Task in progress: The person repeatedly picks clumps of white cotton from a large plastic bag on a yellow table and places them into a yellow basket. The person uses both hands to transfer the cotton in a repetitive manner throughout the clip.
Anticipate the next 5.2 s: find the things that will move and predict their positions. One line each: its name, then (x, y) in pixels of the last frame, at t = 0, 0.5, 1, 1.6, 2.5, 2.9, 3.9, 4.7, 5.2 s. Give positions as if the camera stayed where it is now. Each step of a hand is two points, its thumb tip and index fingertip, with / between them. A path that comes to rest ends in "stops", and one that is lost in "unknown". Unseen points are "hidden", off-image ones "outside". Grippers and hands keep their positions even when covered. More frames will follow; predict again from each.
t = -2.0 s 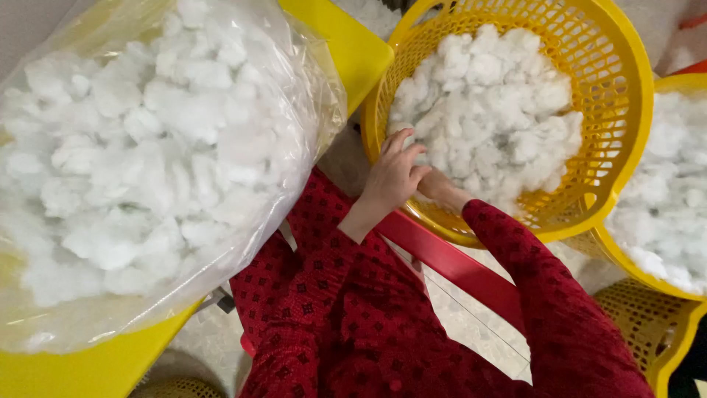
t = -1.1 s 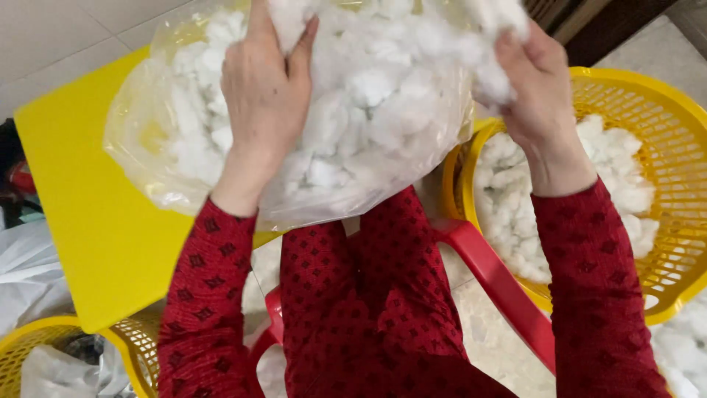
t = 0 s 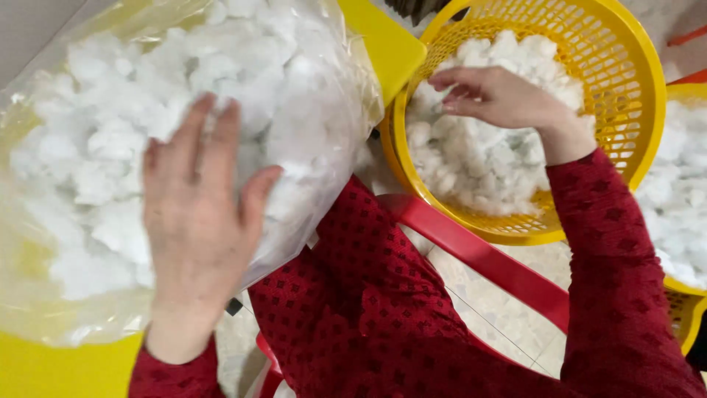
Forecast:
clump of white cotton: hidden hidden (448, 126) (340, 152) hidden hidden hidden hidden hidden
clump of white cotton: hidden hidden hidden hidden hidden hidden hidden (494, 149) (542, 158)
left hand: (282, 166)/(230, 104) (460, 167)/(463, 140) (438, 137)/(430, 110) (315, 160)/(316, 128) (211, 184)/(190, 127) (180, 155)/(161, 113) (388, 205)/(380, 169) (470, 182)/(454, 137) (515, 164)/(520, 146)
right hand: (446, 112)/(433, 83) (414, 138)/(415, 109) (467, 123)/(468, 122) (350, 147)/(338, 99) (263, 182)/(226, 132) (288, 114)/(255, 76) (439, 122)/(439, 116) (506, 130)/(505, 124) (572, 133)/(570, 121)

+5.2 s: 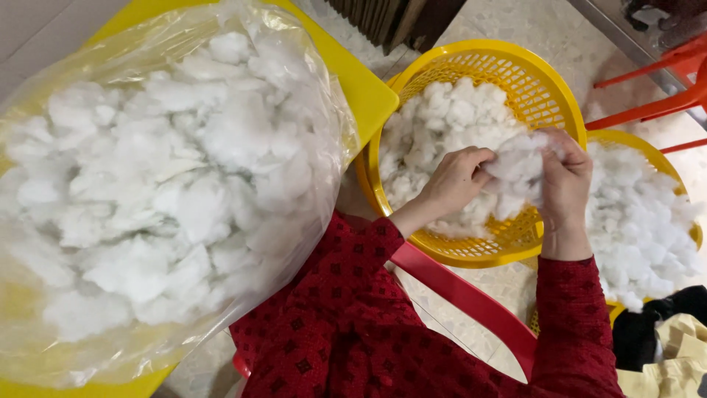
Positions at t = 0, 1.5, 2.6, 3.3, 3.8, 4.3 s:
clear plastic bag of cotton: (166, 193) (166, 193) (166, 193) (184, 173) (193, 163) (194, 153)
clump of white cotton: (517, 168) (33, 205) hidden hidden hidden hidden
left hand: (492, 173)/(497, 158) outside (24, 225)/(17, 192) (147, 162)/(149, 139) outside outside
right hand: (541, 144)/(538, 134) (105, 151)/(96, 138) (177, 166)/(118, 128) unknown

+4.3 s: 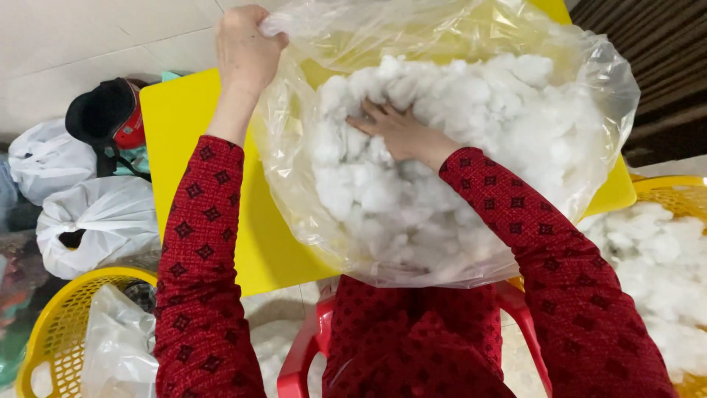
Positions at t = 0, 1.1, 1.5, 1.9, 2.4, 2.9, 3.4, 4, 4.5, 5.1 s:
clear plastic bag of cotton: (442, 138) (428, 147) (433, 141) (433, 137) (442, 130) (407, 137) stops
clump of white cotton: hidden hidden hidden hidden hidden hidden hidden outside (658, 160) (561, 106)
left hand: (284, 39)/(268, 27) (494, 169)/(521, 125) (497, 137)/(527, 104) (524, 212)/(576, 165) (578, 164)/(599, 152) outside (690, 348)/(700, 332) outside (511, 149)/(527, 125) (485, 98)/(490, 53)
right hand: (396, 144)/(349, 117) (629, 33)/(636, 33) outside (656, 169)/(662, 169) (700, 185)/outside (688, 300)/outside (631, 340)/(644, 338) outside outside (596, 116)/(596, 126)

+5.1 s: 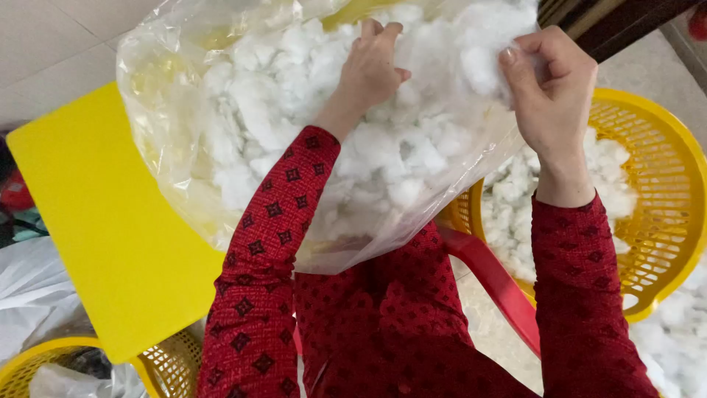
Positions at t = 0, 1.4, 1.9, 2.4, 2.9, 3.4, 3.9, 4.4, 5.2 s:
clump of white cotton: (475, 53) (326, 68) hidden hidden hidden hidden hidden hidden hidden
clump of white cotton: hidden hidden hidden hidden hidden (542, 259) (628, 236) (631, 182) (340, 128)
left hand: (406, 62)/(399, 15) (304, 62)/(291, 54) (360, 133)/(358, 95) (332, 105)/(343, 77) (597, 239)/(611, 207) (584, 252)/(593, 226) (585, 237)/(580, 213) (614, 167)/(598, 140) (314, 132)/(286, 85)
right hand: (508, 56)/(510, 66) (348, 50)/(350, 37) (391, 103)/(370, 53) unknown

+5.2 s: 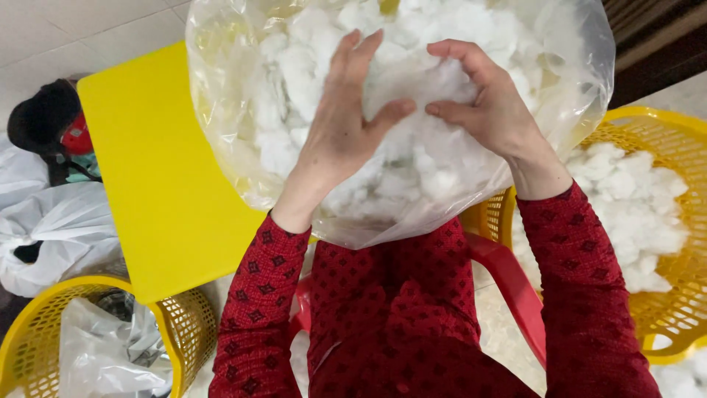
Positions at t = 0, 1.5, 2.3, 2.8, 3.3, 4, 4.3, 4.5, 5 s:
clear plastic bag of cotton: (392, 99) (394, 106) (363, 97) stops
clump of white cotton: hidden hidden hidden hidden hidden (679, 263) (646, 217) (505, 106) (383, 97)
left hand: (394, 100)/(377, 46) (413, 167)/(446, 134) (331, 130)/(334, 79) (572, 237)/(600, 208) (599, 269)/(617, 252) (600, 259)/(604, 222) (589, 235)/(587, 143) (468, 164)/(473, 87) (286, 103)/(303, 79)
right hand: (433, 110)/(432, 54) (532, 214)/(511, 199) (473, 157)/(445, 112) (668, 190)/outside (548, 249)/(585, 240) outside (670, 217)/(680, 199) (526, 121)/(526, 97) (467, 53)/(469, 51)

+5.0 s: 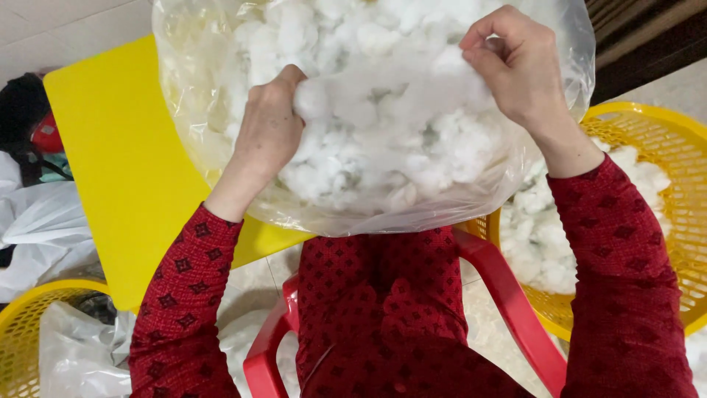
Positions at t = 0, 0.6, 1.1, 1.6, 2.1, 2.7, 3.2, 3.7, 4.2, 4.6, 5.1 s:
clump of white cotton: hidden hidden hidden hidden (527, 244) (634, 184) (446, 99) hidden hidden hidden hidden
left hand: (286, 107)/(303, 83) (396, 185)/(422, 107) (520, 195)/(539, 164) (562, 256)/(576, 237) (569, 290)/(588, 283) (586, 235)/(609, 184) (327, 153)/(318, 88) (381, 190)/(403, 129) (562, 279)/(608, 268) (566, 282)/(613, 277) (589, 261)/(601, 237)
right hand: (471, 54)/(473, 52) (436, 159)/(419, 132) (643, 151)/(656, 127) (513, 248)/(516, 225) (539, 246)/(539, 233) (610, 236)/(633, 182) (471, 144)/(470, 76) (447, 191)/(420, 168) (628, 212)/(636, 197) (545, 256)/(555, 230) (596, 235)/(595, 230)

